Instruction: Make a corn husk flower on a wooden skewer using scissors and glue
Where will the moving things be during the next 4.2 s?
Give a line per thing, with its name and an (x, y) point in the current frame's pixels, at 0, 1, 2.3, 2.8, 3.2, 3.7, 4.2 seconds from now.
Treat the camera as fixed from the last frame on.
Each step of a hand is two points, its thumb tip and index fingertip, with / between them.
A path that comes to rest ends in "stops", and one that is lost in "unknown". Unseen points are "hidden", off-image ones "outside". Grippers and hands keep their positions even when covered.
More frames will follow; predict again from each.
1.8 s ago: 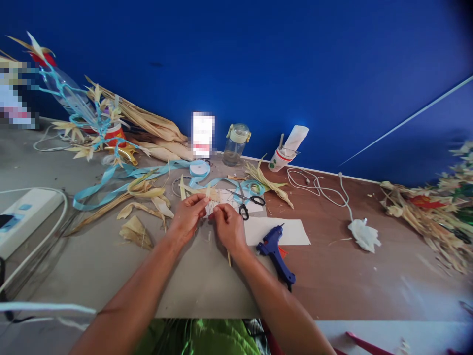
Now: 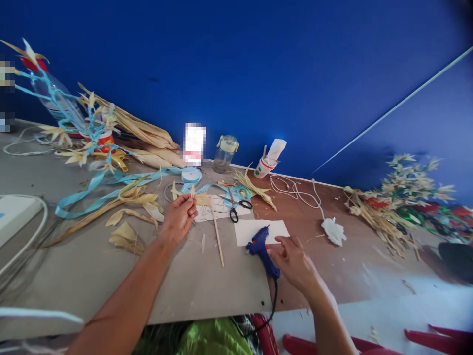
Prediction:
blue hot glue gun: (260, 246) (232, 208) (237, 206) (235, 206) (232, 213) (229, 215) (228, 216)
right hand: (270, 248)/(271, 240) (227, 226)/(222, 214) (232, 223)/(228, 210) (227, 229)/(224, 211) (230, 224)/(219, 216) (228, 223)/(219, 226) (225, 225)/(219, 232)

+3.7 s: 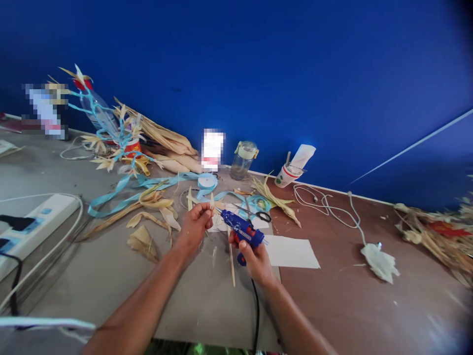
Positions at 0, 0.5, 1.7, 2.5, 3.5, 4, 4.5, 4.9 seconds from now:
right hand: (241, 240)/(232, 241) (237, 241)/(231, 247) (236, 239)/(232, 246) (234, 242)/(230, 241) (234, 240)/(232, 240) (234, 241)/(232, 243) (230, 242)/(233, 244) (230, 242)/(233, 243)

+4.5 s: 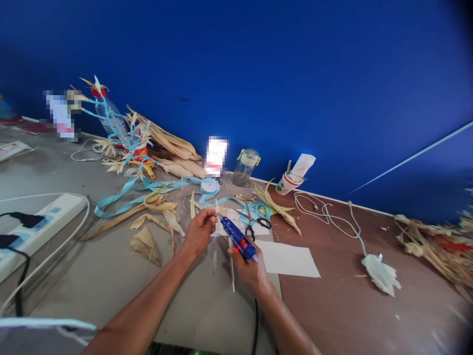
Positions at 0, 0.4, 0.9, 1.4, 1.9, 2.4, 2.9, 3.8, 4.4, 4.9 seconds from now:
blue hot glue gun: (239, 240) (239, 240) (240, 240) (254, 236) (258, 232) (258, 230) (260, 227) (264, 256) (269, 254) (269, 254)
small corn husk petal: (217, 209) (218, 209) (218, 210) (216, 206) (215, 206) (215, 206) (215, 207) (214, 207) (224, 219) (226, 219)
left hand: (217, 218)/(216, 219) (217, 219)/(217, 219) (218, 219)/(217, 219) (216, 217)/(215, 216) (216, 217)/(215, 215) (216, 216)/(215, 215) (216, 217)/(215, 216) (217, 216)/(215, 215) (227, 227)/(223, 227) (224, 221)/(222, 222)
right hand: (231, 247)/(235, 248) (231, 246)/(234, 248) (232, 246)/(237, 250) (238, 242)/(242, 244) (245, 242)/(251, 249) (246, 237)/(251, 248) (253, 231)/(249, 230) (271, 255)/(273, 242) (226, 215)/(226, 221) (227, 217)/(226, 220)

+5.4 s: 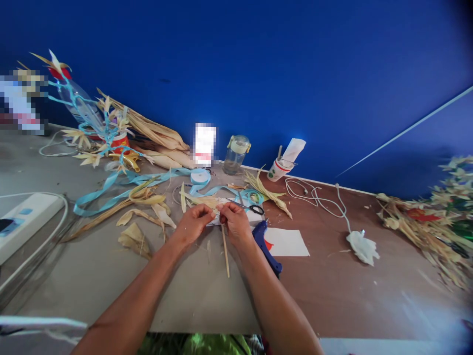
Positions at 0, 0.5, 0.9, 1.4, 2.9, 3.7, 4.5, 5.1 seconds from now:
small corn husk petal: (217, 211) (217, 211) (215, 209) (215, 213) (214, 213) (216, 214) (201, 204) (207, 204)
left hand: (217, 213)/(211, 219) (215, 211)/(212, 215) (216, 210)/(210, 216) (217, 212)/(210, 216) (209, 215)/(210, 218) (215, 215)/(210, 222) (196, 208)/(204, 204) (205, 210)/(206, 206)

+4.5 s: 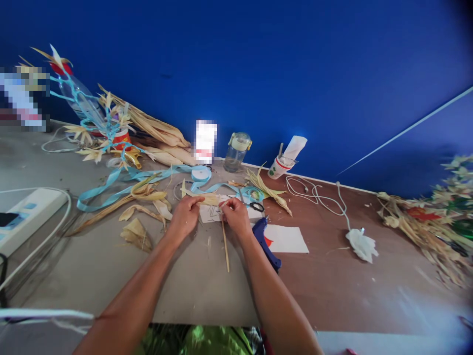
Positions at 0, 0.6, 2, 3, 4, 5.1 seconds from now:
small corn husk petal: (202, 200) (208, 200) (216, 204) (218, 207) stops
left hand: (197, 205)/(205, 200) (206, 206)/(207, 203) (216, 215)/(211, 212) (218, 216)/(214, 211) (217, 214)/(212, 208) (217, 215)/(213, 212)
right hand: (224, 206)/(225, 208) (222, 204)/(220, 207) (219, 203)/(218, 199) stops

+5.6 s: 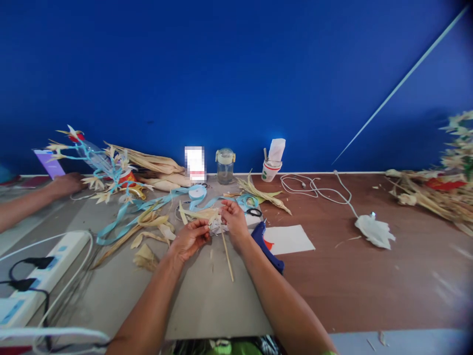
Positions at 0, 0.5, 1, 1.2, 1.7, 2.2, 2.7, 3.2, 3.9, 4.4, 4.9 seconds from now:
blue hot glue gun: (259, 239) (259, 239) (260, 238) (260, 238) (277, 227) (236, 224) (236, 230) (234, 233) stops
small corn husk petal: (211, 218) (203, 210) (199, 209) (201, 209) (201, 208) (201, 209) (205, 211) stops
left hand: (211, 228)/(209, 224) (204, 221)/(200, 218) (201, 220)/(196, 216) (202, 221)/(198, 216) (202, 220)/(198, 216) (201, 219)/(198, 216) (205, 220)/(202, 217) stops
right hand: (221, 209)/(223, 203) (234, 204)/(235, 198) (262, 253)/(266, 239) (263, 255)/(263, 242) (257, 247)/(257, 233) (221, 239)/(222, 235) (223, 243)/(225, 241) (221, 244)/(227, 243) (221, 244)/(226, 243) (221, 244)/(228, 246) (221, 245)/(230, 248)

